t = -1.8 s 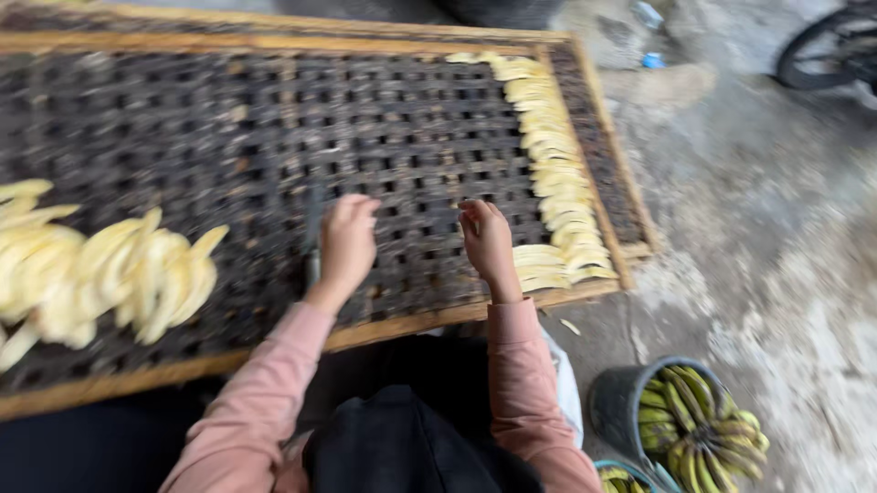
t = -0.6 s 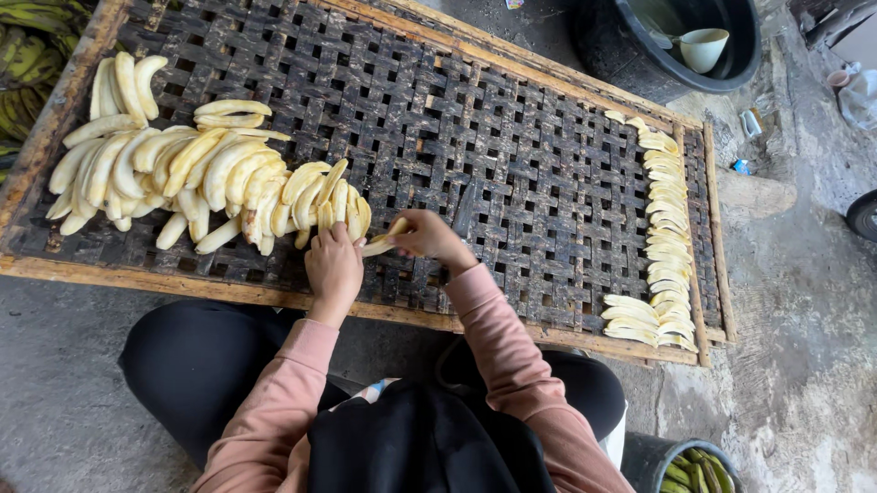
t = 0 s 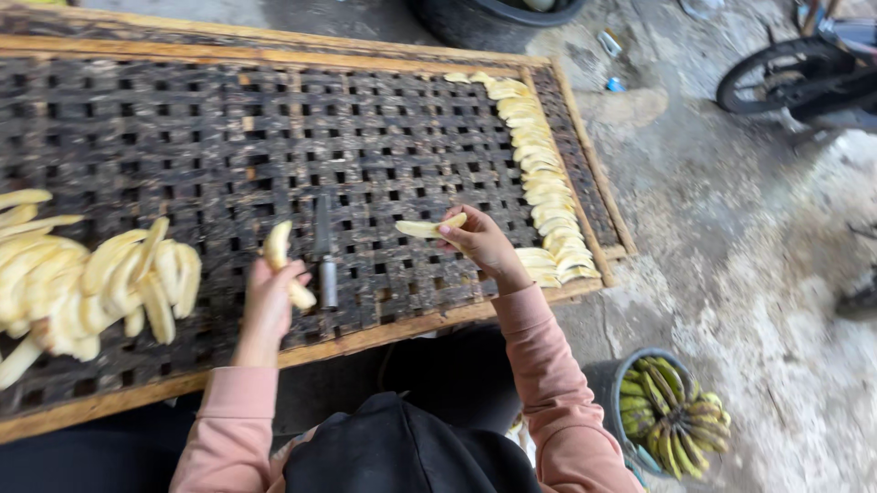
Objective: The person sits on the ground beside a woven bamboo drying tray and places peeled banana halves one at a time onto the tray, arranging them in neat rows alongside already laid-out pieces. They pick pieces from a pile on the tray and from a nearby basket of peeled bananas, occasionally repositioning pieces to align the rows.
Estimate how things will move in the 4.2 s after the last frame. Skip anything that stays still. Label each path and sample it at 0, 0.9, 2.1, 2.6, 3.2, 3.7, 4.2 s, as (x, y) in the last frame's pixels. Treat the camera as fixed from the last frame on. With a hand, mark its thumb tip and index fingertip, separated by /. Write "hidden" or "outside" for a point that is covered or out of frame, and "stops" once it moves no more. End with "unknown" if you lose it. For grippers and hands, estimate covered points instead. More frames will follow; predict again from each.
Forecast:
peeled banana slice: (428, 227) (527, 246) stops
small bunch of banana slices: (284, 263) (488, 247) (482, 213) (482, 231) (489, 200) (462, 210) (491, 200)
peeled banana slice: hidden hidden hidden (494, 201) (512, 226) stops
left hand: (304, 262)/(290, 245) (502, 254)/(491, 241) (479, 197)/(485, 200) (489, 205)/(489, 208) (490, 196)/(486, 183) (474, 198)/(471, 193) (500, 210)/(493, 197)
right hand: (443, 226)/(444, 222) (518, 244)/(514, 238) (524, 229)/(523, 226) (505, 212)/(499, 203) (509, 212)/(508, 193) (504, 211)/(499, 208) (507, 204)/(505, 191)

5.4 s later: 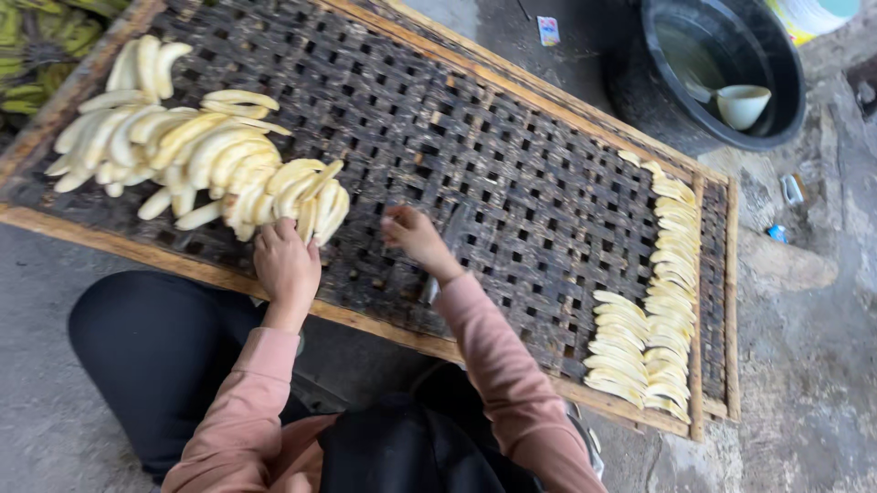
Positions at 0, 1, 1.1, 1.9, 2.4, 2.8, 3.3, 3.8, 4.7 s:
handful of banana slices: (297, 185) (294, 182) (305, 180) (324, 178) (346, 169) (475, 214) (541, 261) (563, 274) (570, 269)
small bunch of banana slices: (333, 215) (376, 176) (387, 196) (329, 204) (397, 206) (498, 233) hidden hidden hidden
peeled banana slice: hidden hidden hidden hidden hidden hidden (601, 284) (612, 306) (612, 306)
left hand: (317, 240)/(295, 222) (326, 213)/(308, 202) (320, 204)/(306, 190) (320, 181)/(315, 171) (345, 192)/(348, 173) (489, 206)/(500, 211) (540, 251)/(546, 250) (561, 273)/(561, 266) (571, 264)/(569, 261)
right hand: (379, 215)/(379, 211) (377, 158)/(379, 157) (380, 184)/(389, 188) (301, 206)/(352, 183) (401, 205)/(400, 188) (489, 218)/(498, 216) (618, 280)/(619, 280) (617, 294)/(621, 290) (600, 279)/(604, 267)

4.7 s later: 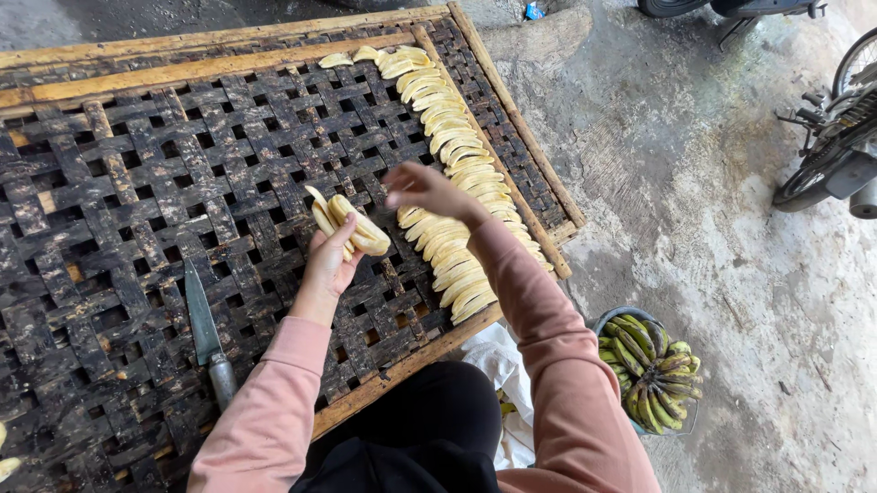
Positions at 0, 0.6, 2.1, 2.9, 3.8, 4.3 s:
handful of banana slices: (348, 225) (339, 223) (338, 191) (337, 183) (379, 137) (379, 133)
peeled banana slice: hidden (392, 189) (425, 181) hidden hidden hidden
left hand: (351, 214)/(351, 207) (337, 202)/(340, 202) (357, 175)/(349, 171) (358, 191)/(358, 177) (391, 153)/(377, 144) (392, 140)/(380, 144)
right hand: (389, 204)/(384, 186) (392, 183)/(383, 177) (366, 205)/(359, 180) (376, 203)/(357, 172) (400, 150)/(394, 144) (408, 146)/(407, 135)

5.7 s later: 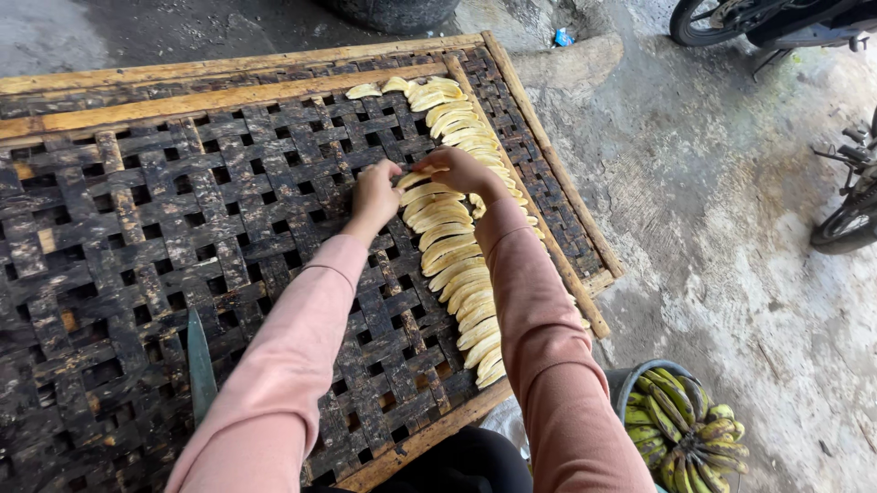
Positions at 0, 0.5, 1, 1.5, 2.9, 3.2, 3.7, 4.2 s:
bunch of long banana slices: hidden hidden hidden outside outside outside outside (130, 331)
left hand: (409, 179)/(403, 158) (373, 181)/(363, 154) unknown
right hand: (422, 175)/(405, 165) (456, 149)/(449, 132) (285, 264)/(279, 253) outside outside outside outside (194, 255)/(187, 233)

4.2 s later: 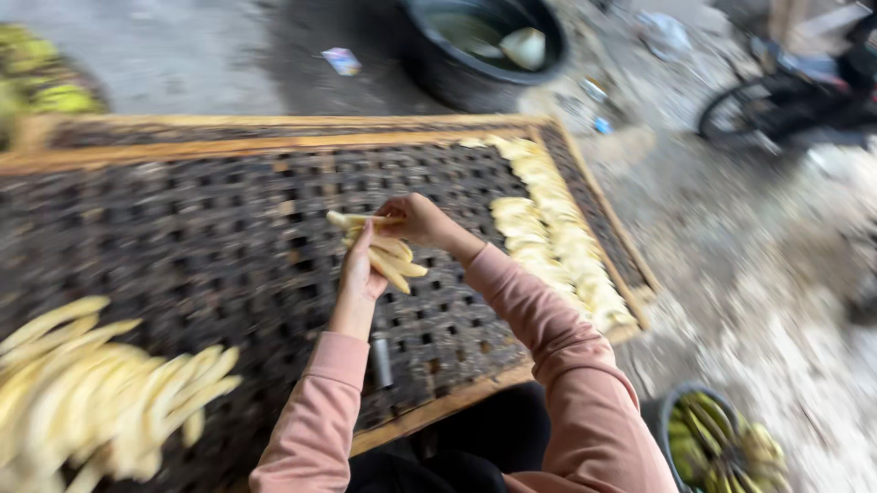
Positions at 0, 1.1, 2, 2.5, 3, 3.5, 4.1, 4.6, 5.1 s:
bunch of long banana slices: (380, 251) (466, 251) (438, 268) (445, 255) (435, 247) (440, 241) (450, 245) (435, 247) (435, 239)
peeled banana slice: (359, 219) (519, 183) (519, 183) (519, 183) (519, 183) hidden hidden hidden hidden
peeled banana slice: hidden (475, 222) (508, 181) stops
peeled banana slice: hidden hidden hidden hidden (433, 214) (465, 183) (502, 186) stops
peeled banana slice: hidden hidden hidden hidden hidden hidden (460, 225) (475, 176) (499, 173)
left hand: (366, 213)/(381, 210) (454, 238)/(474, 234) (429, 250)/(440, 247) (431, 238)/(444, 232) (425, 225)/(430, 228) (430, 220)/(433, 226) (452, 238)/(460, 229) (431, 226)/(440, 226) (419, 218)/(428, 218)
right hand: (380, 231)/(375, 219) (476, 218)/(461, 215) (498, 194)/(494, 188) (463, 207)/(462, 198) (440, 227)/(433, 218) (474, 179)/(468, 178) (487, 176)/(483, 172) (483, 173)/(481, 172) (488, 172)/(488, 165)

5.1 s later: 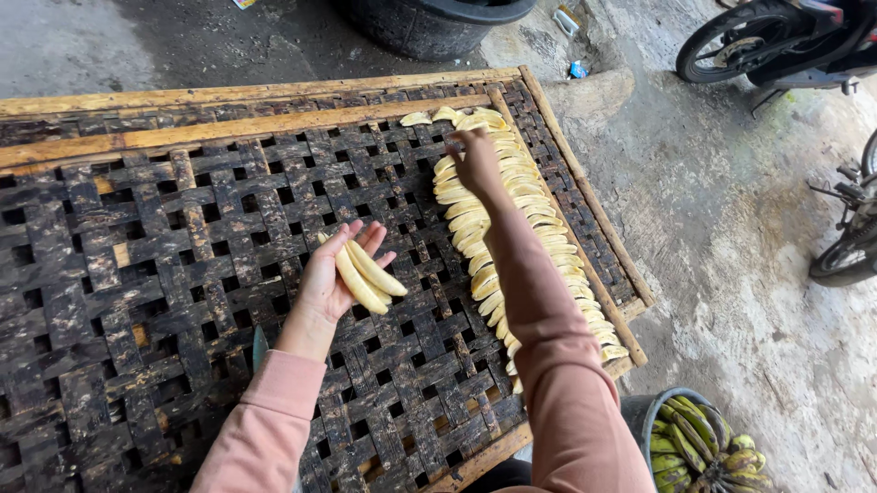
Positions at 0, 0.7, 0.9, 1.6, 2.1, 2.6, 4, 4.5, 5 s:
bunch of long banana slices: (363, 274) (363, 269) (362, 269) (365, 274) (369, 259) (352, 215) outside outside (22, 423)
peeled banana slice: hidden (415, 160) (443, 149) (449, 152) (449, 152) (449, 152) hidden hidden hidden
peeled banana slice: hidden hidden hidden (375, 209) (433, 144) (437, 144) hidden hidden hidden
left hand: (345, 228)/(359, 224) (367, 227)/(369, 234) (371, 233)/(372, 235) (356, 219)/(376, 226) (358, 244)/(361, 230) (358, 215)/(349, 200) outside outside (9, 402)/(19, 375)
right hand: (439, 153)/(439, 141) (420, 141)/(413, 139) (441, 133)/(439, 128) (390, 183)/(382, 181) (444, 135)/(445, 131) (366, 240)/(364, 213) outside outside (79, 412)/(37, 385)

